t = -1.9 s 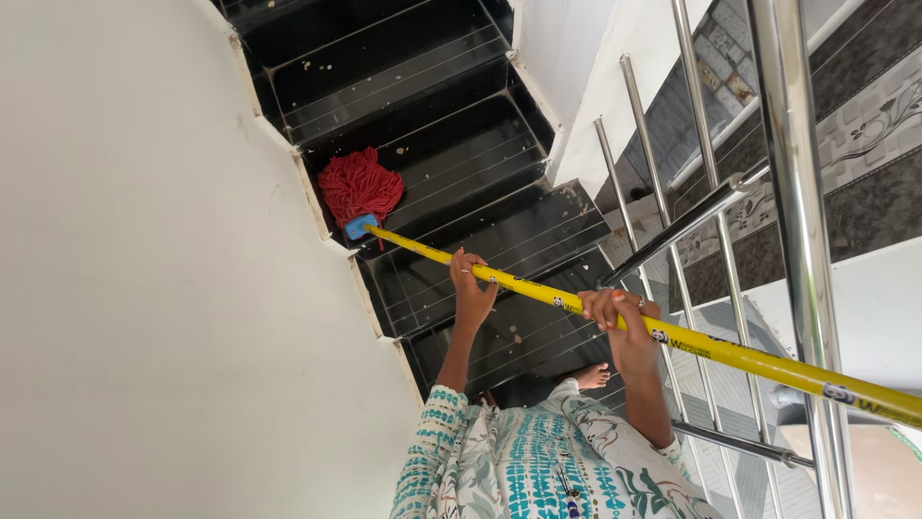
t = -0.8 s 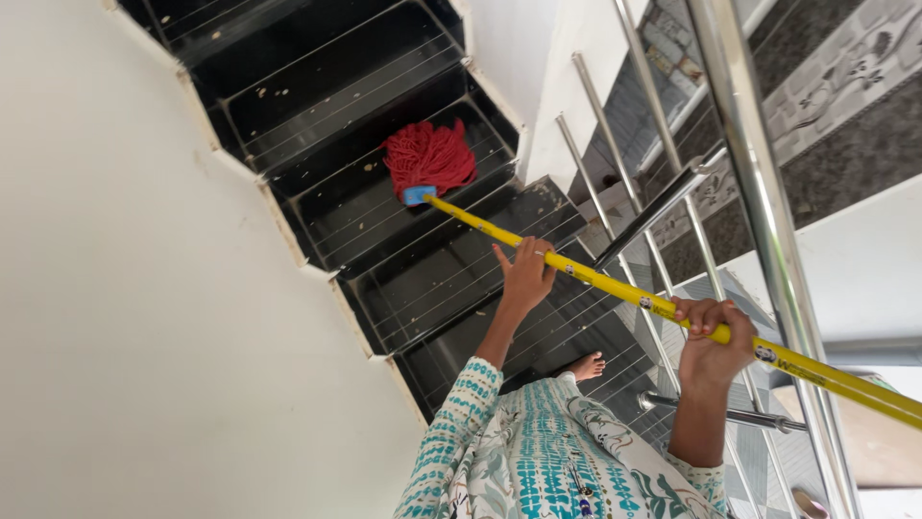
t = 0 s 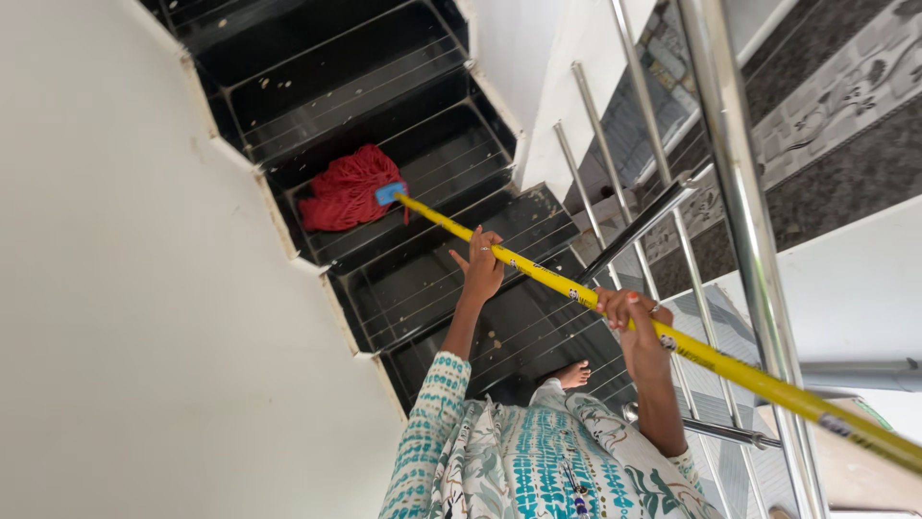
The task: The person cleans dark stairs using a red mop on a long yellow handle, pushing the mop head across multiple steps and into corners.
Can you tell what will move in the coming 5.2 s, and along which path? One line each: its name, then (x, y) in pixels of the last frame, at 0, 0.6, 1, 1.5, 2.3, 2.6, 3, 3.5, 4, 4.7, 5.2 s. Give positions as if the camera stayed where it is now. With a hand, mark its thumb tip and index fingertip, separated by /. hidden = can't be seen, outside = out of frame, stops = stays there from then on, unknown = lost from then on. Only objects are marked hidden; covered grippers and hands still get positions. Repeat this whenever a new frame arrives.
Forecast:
red string mop with long yellow handle: (516, 261) (593, 256) (506, 278) (502, 284) (623, 276) (544, 276) (480, 289) (531, 254) (555, 267) (443, 307) (550, 260)
left hand: (500, 260)/(500, 242) (580, 259)/(584, 244) (500, 284)/(498, 262) (505, 290)/(489, 263) (609, 281)/(613, 261) (536, 284)/(536, 263) (472, 288)/(466, 278) (521, 247)/(517, 223) (544, 267)/(545, 248) (467, 302)/(432, 270) (553, 257)/(549, 226)
right hand: (632, 296)/(624, 326) (723, 324)/(707, 346) (653, 316)/(640, 343) (642, 316)/(633, 346) (814, 355)/(797, 378) (728, 311)/(715, 338) (596, 302)/(602, 330) (592, 304)/(585, 323) (679, 334)/(669, 362) (509, 350)/(517, 367) (604, 324)/(597, 334)

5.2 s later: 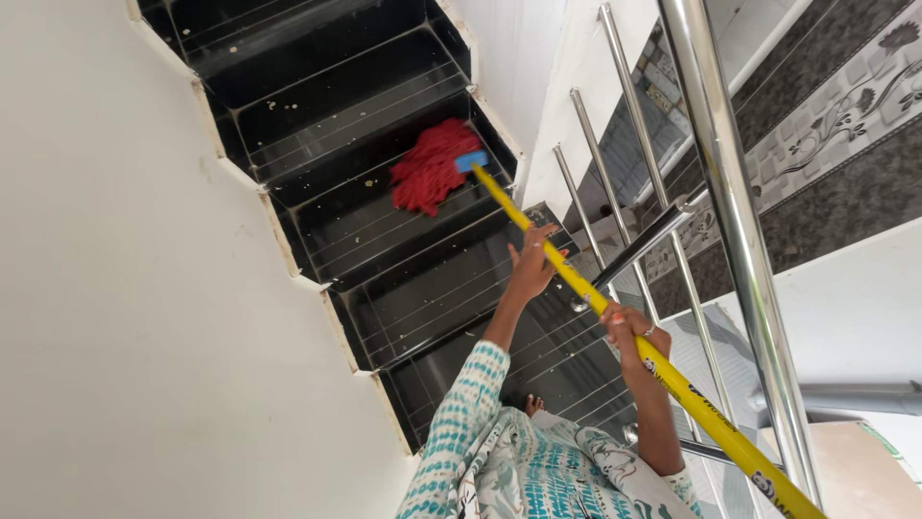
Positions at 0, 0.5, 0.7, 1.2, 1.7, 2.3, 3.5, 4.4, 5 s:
red string mop with long yellow handle: (558, 261) (582, 281) (516, 286) (523, 285) (597, 262) (480, 284) (566, 276) (544, 253) (511, 278)
left hand: (559, 261)/(555, 230) (566, 284)/(566, 265) (502, 288)/(496, 271) (527, 277)/(504, 257) (592, 270)/(588, 247) (473, 285)/(463, 275) (563, 281)/(558, 266) (545, 266)/(536, 233) (507, 283)/(500, 265)
right hand: (615, 319)/(608, 329) (704, 316)/(705, 345) (608, 305)/(616, 336) (615, 318)/(618, 341) (706, 315)/(696, 343) (583, 293)/(579, 319) (725, 315)/(714, 318) (620, 290)/(613, 314) (639, 290)/(629, 308)

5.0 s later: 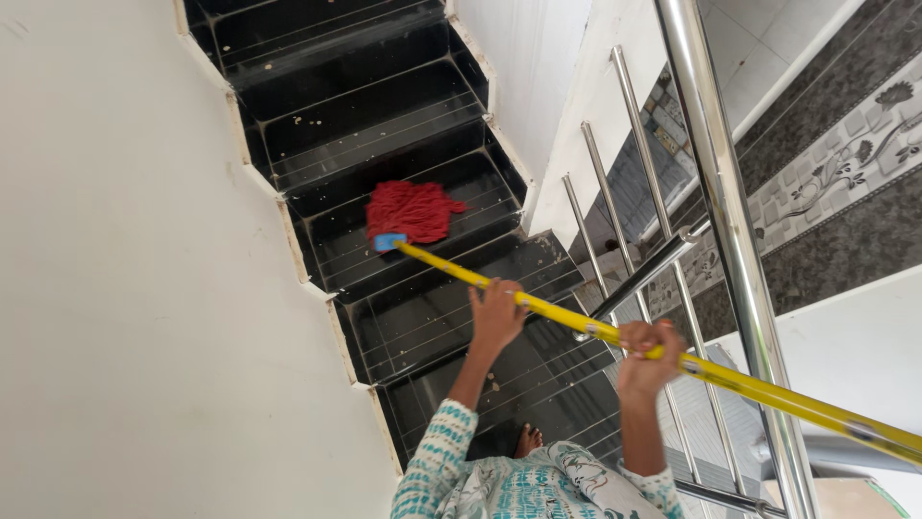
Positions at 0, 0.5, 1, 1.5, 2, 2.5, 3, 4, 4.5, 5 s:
red string mop with long yellow handle: (532, 303) (497, 313) (618, 278) (552, 313) (501, 321) (612, 298) (545, 325) (610, 290) (499, 300) (517, 318)
left hand: (525, 308)/(519, 289) (506, 323)/(480, 290) (610, 293)/(608, 267) (542, 313)/(533, 299) (502, 328)/(480, 299) (606, 309)/(602, 281) (536, 331)/(532, 311) (600, 295)/(598, 274) (491, 300)/(484, 284) (530, 324)/(501, 296)
right hand: (666, 324)/(655, 342) (599, 325)/(604, 356) (725, 325)/(711, 347) (694, 325)/(684, 347) (597, 337)/(607, 364) (724, 351)/(712, 375) (683, 340)/(679, 361) (706, 337)/(696, 363) (611, 316)/(607, 335) (627, 335)/(632, 364)

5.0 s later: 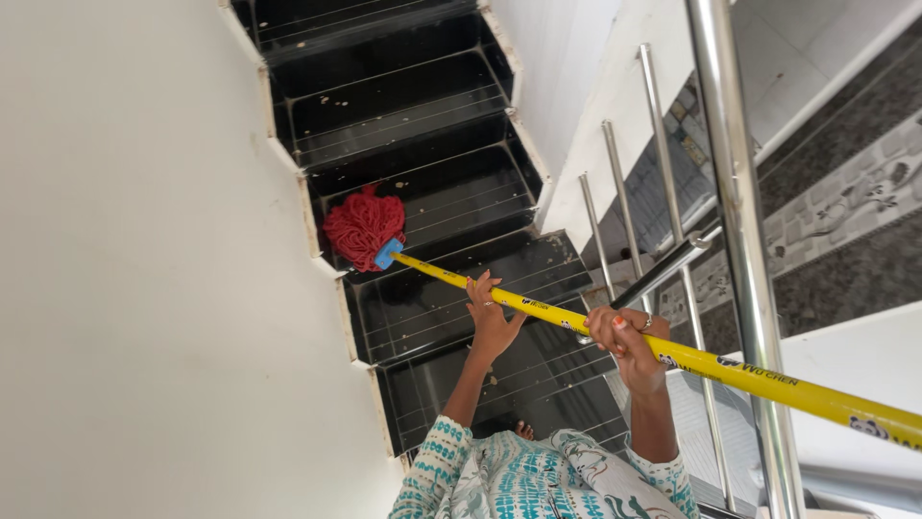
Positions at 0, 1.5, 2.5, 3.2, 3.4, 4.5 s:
red string mop with long yellow handle: (513, 301) (516, 299) (493, 302) (574, 296) (613, 302) (529, 310)
left hand: (527, 311)/(499, 281) (505, 297)/(493, 274) (484, 303)/(474, 286) (568, 303)/(564, 266) (604, 310)/(604, 285) (534, 306)/(515, 273)
right hand: (621, 319)/(625, 350) (615, 331)/(612, 359) (597, 323)/(596, 350) (652, 358)/(645, 383) (721, 375)/(709, 404) (563, 375)/(568, 383)

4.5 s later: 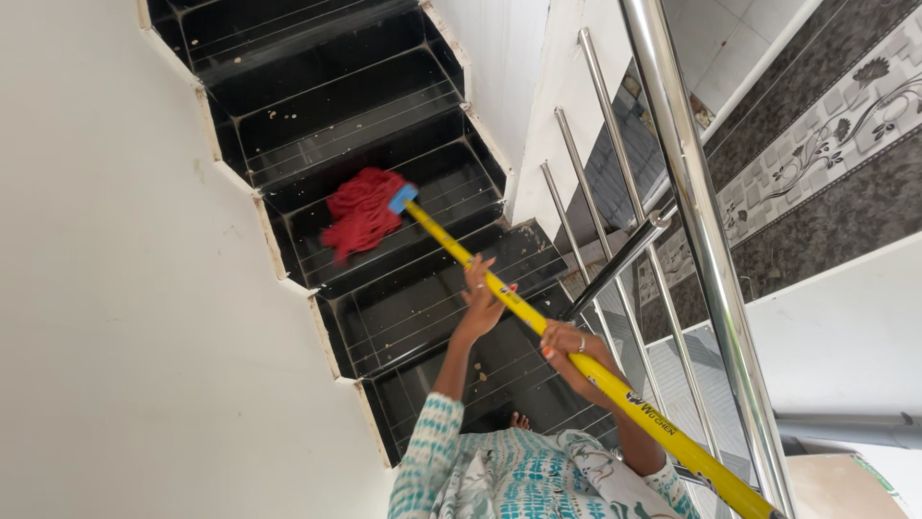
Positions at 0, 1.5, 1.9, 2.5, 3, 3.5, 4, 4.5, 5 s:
red string mop with long yellow handle: (507, 297) (516, 293) (611, 306) (483, 320) (534, 304) (600, 320) (454, 323) (509, 289) (555, 306)
left hand: (514, 293)/(492, 261) (520, 284)/(508, 258) (596, 307)/(597, 287) (475, 324)/(471, 310) (533, 302)/(522, 274) (588, 323)/(592, 306) (447, 322)/(442, 307) (502, 286)/(497, 258) (547, 306)/(547, 290)
right hand: (542, 359)/(548, 366) (593, 340)/(588, 346) (753, 358)/(744, 384) (599, 329)/(601, 351) (618, 363)/(622, 388) (764, 384)/(754, 398) (546, 339)/(550, 359) (561, 340)/(564, 360) (688, 354)/(680, 362)

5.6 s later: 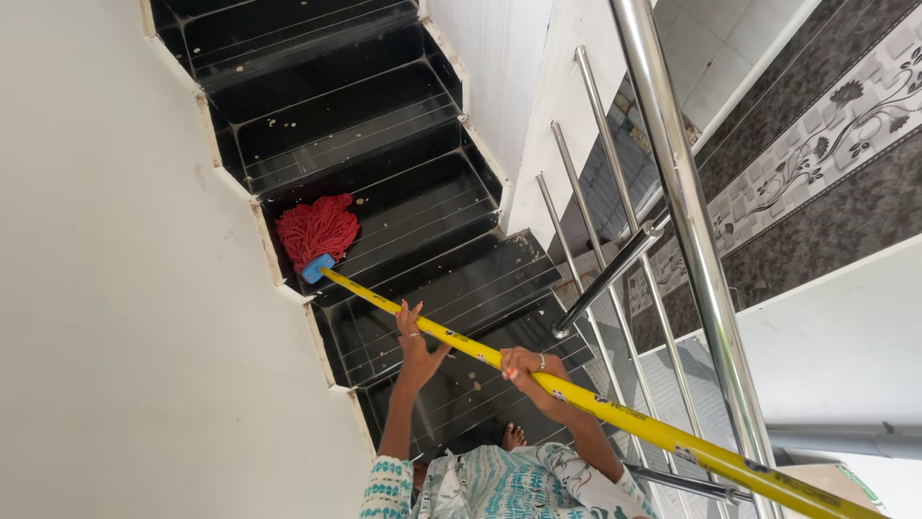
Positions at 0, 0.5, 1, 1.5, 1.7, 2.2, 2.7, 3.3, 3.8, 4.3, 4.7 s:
red string mop with long yellow handle: (439, 332) (563, 290) (512, 311) (456, 325) (487, 309) (553, 309) (427, 321) (486, 333) (462, 329) (390, 337) (427, 330)
left hand: (451, 342)/(423, 306) (555, 299)/(554, 265) (505, 314)/(501, 296) (484, 337)/(442, 297) (507, 328)/(487, 315) (556, 320)/(551, 303) (434, 304)/(417, 315) (483, 322)/(480, 320) (482, 309)/(472, 311) (401, 318)/(391, 325) (442, 317)/(432, 323)
right hand: (510, 372)/(520, 385) (636, 344)/(632, 363) (641, 348)/(634, 370) (532, 350)/(540, 375) (544, 348)/(546, 376) (675, 355)/(666, 364) (490, 349)/(489, 344) (583, 453)/(540, 433) (636, 473)/(593, 455) (558, 461)/(525, 450) (570, 432)/(533, 418)

